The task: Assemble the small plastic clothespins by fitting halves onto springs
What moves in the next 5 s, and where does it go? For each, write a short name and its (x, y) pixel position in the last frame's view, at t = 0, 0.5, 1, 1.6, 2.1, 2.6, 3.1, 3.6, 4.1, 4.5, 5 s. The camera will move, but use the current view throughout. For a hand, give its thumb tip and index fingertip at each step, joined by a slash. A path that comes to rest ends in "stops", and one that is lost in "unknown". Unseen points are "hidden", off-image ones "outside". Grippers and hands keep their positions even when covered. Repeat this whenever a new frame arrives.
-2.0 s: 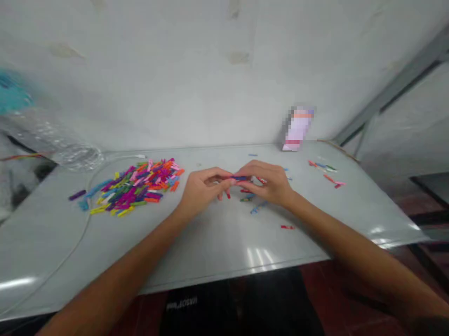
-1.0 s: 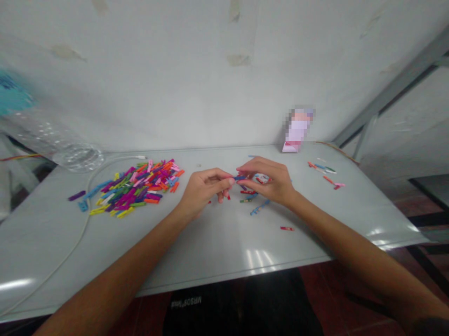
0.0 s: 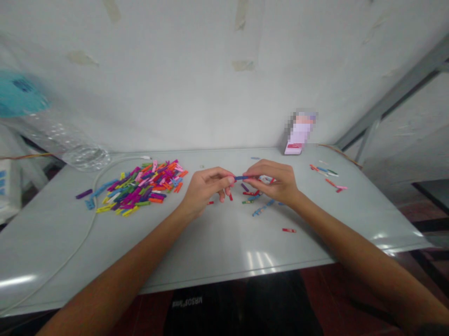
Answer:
dark blue clothespin: (241, 177) (180, 159) hidden hidden hidden hidden hidden hidden hidden hidden hidden
left hand: (237, 180)/(234, 181) (173, 163)/(171, 160) (201, 169)/(202, 170) (223, 180)/(222, 178) (219, 173)/(217, 173) (216, 170)/(216, 169) (217, 170)/(217, 162) (213, 167)/(212, 169) (201, 161)/(200, 162) (192, 158)/(185, 158) (189, 162)/(181, 163)
right hand: (245, 181)/(242, 179) (254, 162)/(249, 163) (255, 160)/(251, 162) (282, 162)/(278, 164) (285, 163)/(280, 162) (282, 169)/(281, 168) (277, 168)/(273, 162) (267, 175)/(264, 175) (269, 170)/(266, 173) (272, 163)/(270, 166) (273, 162)/(269, 164)

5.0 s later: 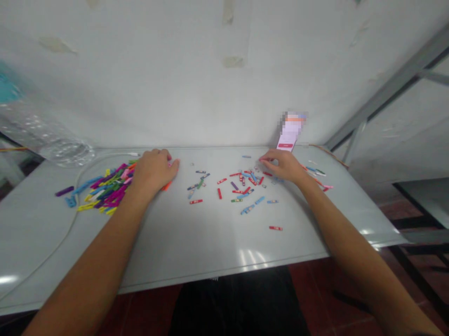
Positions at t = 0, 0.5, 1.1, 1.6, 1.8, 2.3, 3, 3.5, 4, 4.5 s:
light blue clothespin half: hidden hidden hidden (255, 169) (240, 175) (234, 181) (224, 173) (227, 173) (229, 176) (231, 178)
light blue clothespin half: hidden hidden hidden hidden hidden hidden hidden (254, 173) (241, 177) (236, 179)
left hand: (180, 160)/(173, 161) (208, 168)/(209, 164) (210, 166)/(212, 166) (215, 169)/(218, 167) (230, 183)/(233, 176) (235, 187)/(235, 182) (226, 175)/(222, 172) (227, 176)/(226, 171) (231, 179)/(227, 175) (233, 179)/(226, 178)
right hand: (264, 161)/(261, 163) (262, 175)/(261, 174) (261, 176)/(260, 177) (256, 171)/(256, 172) (242, 178)/(244, 179) (235, 185)/(237, 179) (259, 174)/(254, 174) (259, 176)/(255, 178) (244, 181)/(243, 181) (237, 181)/(235, 180)

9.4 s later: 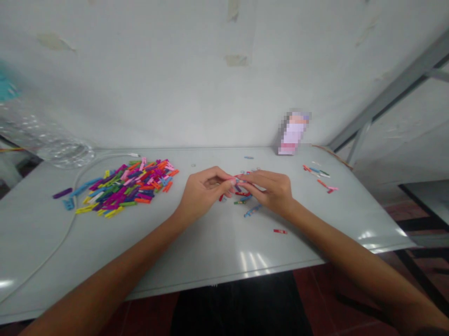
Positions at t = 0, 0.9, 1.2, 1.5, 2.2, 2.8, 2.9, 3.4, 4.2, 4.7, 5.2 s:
light blue clothespin half: (236, 181) (234, 185) (233, 186) (235, 185) (234, 182) (235, 183) (233, 182) (231, 178) (230, 177) (219, 167) (224, 172)
left hand: (238, 182)/(231, 183) (238, 186)/(233, 190) (238, 186)/(232, 190) (240, 185)/(233, 189) (241, 182)/(233, 188) (240, 184)/(231, 189) (238, 182)/(231, 188) (232, 178)/(229, 184) (231, 180)/(228, 178) (222, 170)/(217, 169) (226, 176)/(222, 174)
right hand: (241, 185)/(237, 183) (236, 187)/(235, 186) (234, 186)/(234, 188) (233, 186)/(234, 188) (233, 185)/(234, 186) (234, 187)/(235, 187) (234, 186)/(236, 187) (236, 186)/(233, 182) (227, 199)/(223, 198) (257, 156)/(262, 161) (254, 176)/(253, 174)

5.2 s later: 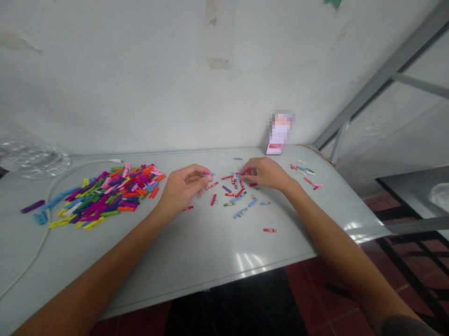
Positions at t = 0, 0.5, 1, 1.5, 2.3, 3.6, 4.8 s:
light blue clothespin half: (212, 175) (219, 178) (219, 178) (220, 180) (221, 181) (222, 183) (222, 187)
light blue clothespin half: (239, 174) (238, 173) (238, 170) (233, 173) (226, 180) (225, 184) (225, 188)
left hand: (214, 179)/(211, 177) (219, 183)/(218, 181) (217, 185)/(217, 181) (219, 186)/(217, 183) (221, 186)/(220, 183) (222, 189)/(221, 187) (225, 190)/(220, 191)
right hand: (243, 177)/(243, 175) (244, 177)/(240, 177) (238, 174)/(239, 169) (233, 180)/(228, 172) (227, 184)/(223, 180) (227, 185)/(224, 186) (224, 188)/(224, 187)

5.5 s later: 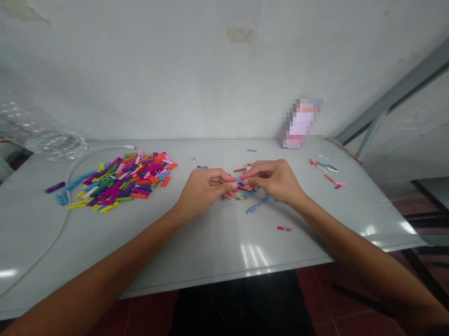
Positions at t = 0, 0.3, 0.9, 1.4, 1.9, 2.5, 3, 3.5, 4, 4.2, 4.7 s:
light blue clothespin half: (238, 182) (239, 183) (237, 176) (238, 177) (238, 173) (239, 175) (239, 176) (235, 172) stops
light blue clothespin half: (241, 182) (241, 184) (240, 176) (240, 177) (240, 173) (241, 175) (241, 176) (236, 172) (235, 174) (235, 173) (237, 172)
left hand: (244, 185)/(234, 186) (244, 185)/(235, 185) (238, 181)/(235, 180) (237, 180)/(236, 179) (234, 178)/(236, 176) (239, 181)/(238, 176) (242, 183)/(239, 185) (238, 175)/(234, 184) (237, 176)/(233, 183) (237, 174)/(233, 181) (239, 177)/(237, 180)
right hand: (241, 181)/(242, 180) (241, 183)/(241, 180) (240, 177)/(242, 175) (238, 178)/(242, 176) (240, 173)/(244, 172) (239, 175)/(243, 173) (239, 183)/(236, 175) (231, 181)/(231, 167) (232, 182)/(228, 170) (232, 180)/(228, 168) (232, 183)/(232, 170)

